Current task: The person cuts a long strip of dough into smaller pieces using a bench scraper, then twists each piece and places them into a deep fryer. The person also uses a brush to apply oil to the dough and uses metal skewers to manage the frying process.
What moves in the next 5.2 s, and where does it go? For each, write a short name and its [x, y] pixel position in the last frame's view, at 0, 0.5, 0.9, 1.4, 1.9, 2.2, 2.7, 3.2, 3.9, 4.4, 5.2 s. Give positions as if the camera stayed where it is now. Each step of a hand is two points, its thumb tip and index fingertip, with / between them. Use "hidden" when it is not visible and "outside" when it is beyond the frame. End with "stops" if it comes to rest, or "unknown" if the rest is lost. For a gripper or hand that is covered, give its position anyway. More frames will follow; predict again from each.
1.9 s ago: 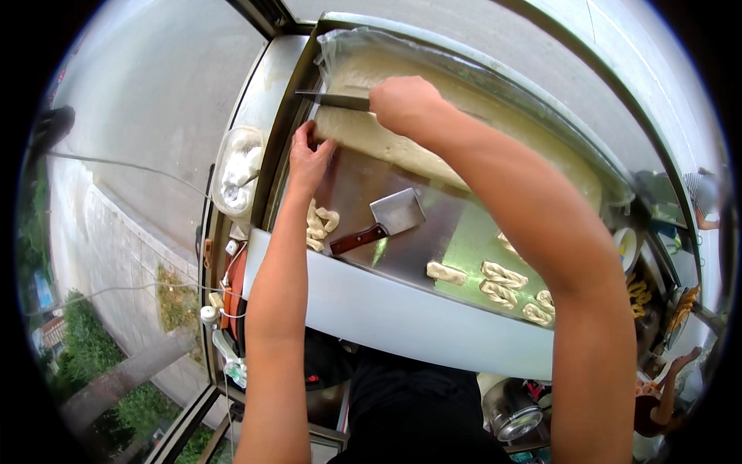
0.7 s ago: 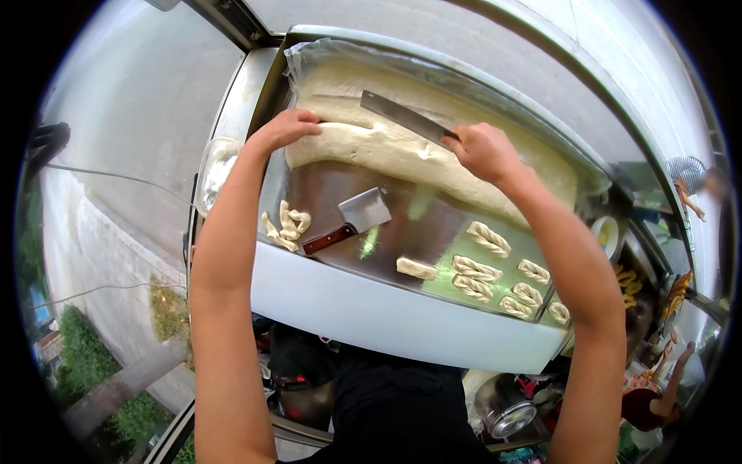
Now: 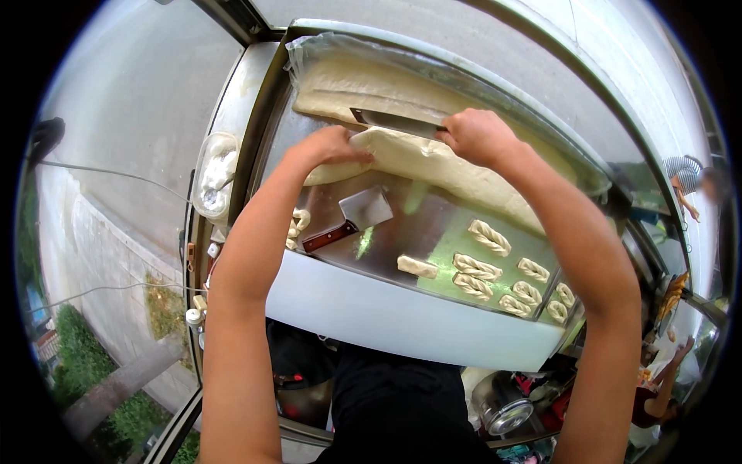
large cleaver with wooden handle: [400, 123] [397, 125] [433, 147] [477, 144] [485, 157] [484, 163] [498, 174] [520, 169] [545, 191] [542, 197] [550, 197]
long dough strip: [365, 151] [382, 157] [382, 157] [398, 162] [396, 184] [394, 184] [393, 177] [400, 186] [400, 185] [389, 182] [386, 180]
shorter dough strip: [487, 190] [487, 190] [487, 190] [487, 190] [487, 190] [487, 190] [487, 190] [513, 203] [524, 211] [524, 210] [529, 212]
left hand: [369, 159]/[345, 151] [375, 128]/[365, 110] [409, 125]/[403, 122] [402, 156]/[370, 155] [454, 188]/[422, 173] [449, 200]/[414, 181] [484, 169]/[482, 163] [462, 173]/[435, 172] [522, 213]/[495, 193] [510, 219]/[492, 193] [523, 194]/[505, 191]
right hand: [440, 137]/[455, 139] [442, 134]/[446, 138] [447, 156]/[457, 158] [502, 171]/[503, 169] [522, 175]/[529, 179] [522, 177]/[529, 181] [517, 186]/[522, 187] [538, 193]/[539, 194] [571, 212]/[574, 214] stops

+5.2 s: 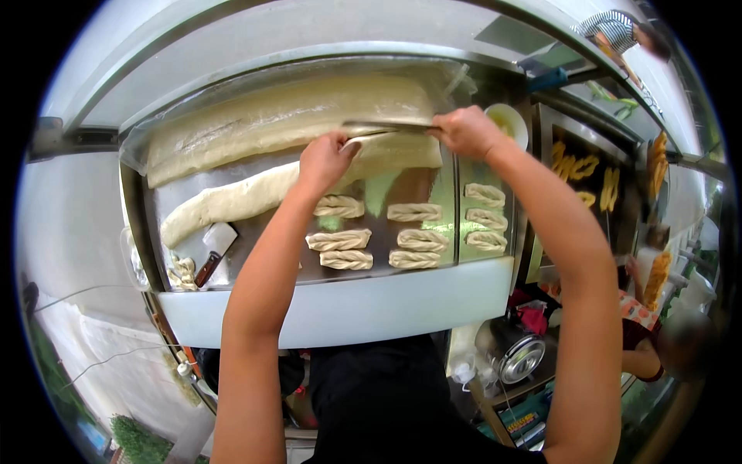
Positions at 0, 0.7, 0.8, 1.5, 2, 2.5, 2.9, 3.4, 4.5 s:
large cleaver with wooden handle: [392, 126] [522, 144] [534, 153] [405, 145] [427, 150] [291, 204] [284, 192] [128, 212] [135, 240]
long dough strip: [249, 197] [257, 193] [261, 190] [241, 193] [241, 193] [241, 193] [241, 193] [241, 193] [234, 198]
shorter dough strip: [383, 153] [378, 167] [385, 165] stops
left hand: [357, 142]/[341, 149] [436, 167]/[416, 143] [442, 171]/[431, 141] [378, 151]/[379, 144] [386, 161]/[393, 157] [314, 247]/[293, 223] [308, 243]/[289, 222] [140, 254]/[139, 255] [184, 220]/[193, 218]
right hand: [433, 132]/[439, 129] [503, 183]/[493, 202] [498, 181]/[478, 195] [448, 158]/[448, 139] [474, 150]/[479, 132] [286, 176]/[294, 177] [283, 176]/[293, 172] [309, 202]/[313, 208] [263, 170]/[265, 172]

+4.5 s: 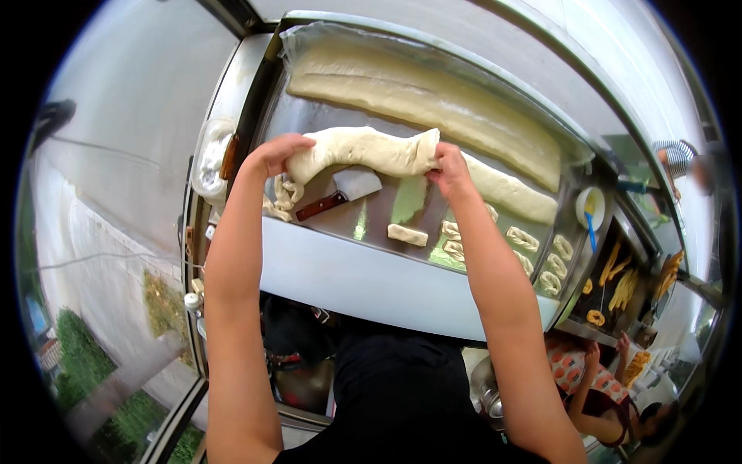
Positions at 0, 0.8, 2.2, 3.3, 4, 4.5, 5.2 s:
long dough strip: [362, 150] [375, 246] [380, 293] [387, 300] stops
shorter dough strip: [508, 191] [508, 191] [508, 191] [493, 188] [510, 194] [405, 145] [411, 143]
left hand: [314, 141]/[316, 145] [436, 320]/[430, 306] [337, 328]/[331, 335] [464, 158]/[443, 152] [498, 159]/[495, 159] [316, 99]/[307, 95] [362, 47]/[362, 43]
right hand: [430, 144]/[429, 146] [300, 234]/[292, 180] [465, 291]/[467, 296] [546, 196]/[550, 209] [536, 186]/[540, 190] [507, 169]/[514, 168] [547, 125]/[550, 122]

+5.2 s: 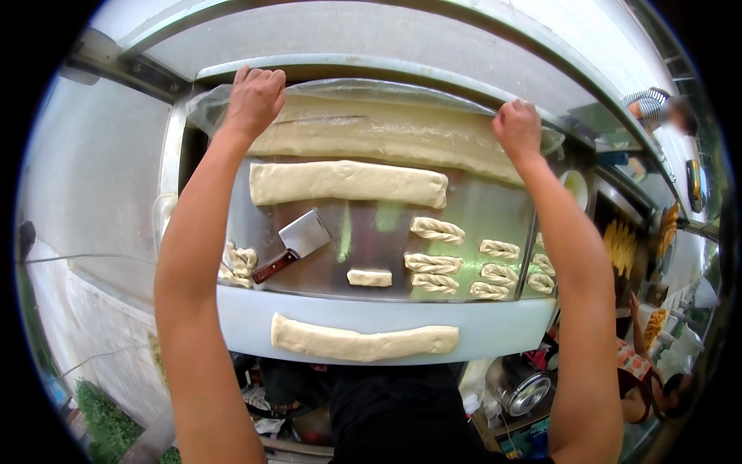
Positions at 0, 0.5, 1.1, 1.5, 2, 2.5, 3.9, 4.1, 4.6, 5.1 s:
clear plastic sheet: [380, 90] [371, 167] [375, 163] [385, 158] [385, 142] stops
blue-handled yellow oil brush: [575, 214] [575, 214] [575, 214] [575, 214] [575, 214] [591, 215] [301, 377] [271, 368] [286, 377] [477, 372]
left hand: [275, 90]/[274, 87] [265, 198]/[263, 173] [233, 179]/[237, 167] [261, 189]/[230, 168] [232, 296]/[230, 302] [246, 309]/[233, 311] [271, 300]/[256, 299] [267, 301]/[255, 299] stops
right hand: [503, 117]/[505, 113] [484, 218]/[489, 202] [513, 190]/[514, 186] [485, 205]/[511, 190] [570, 220]/[561, 223] [591, 206]/[585, 208] [299, 352]/[305, 354] [273, 345]/[277, 345] [297, 356]/[300, 354] [479, 350]/[478, 348]

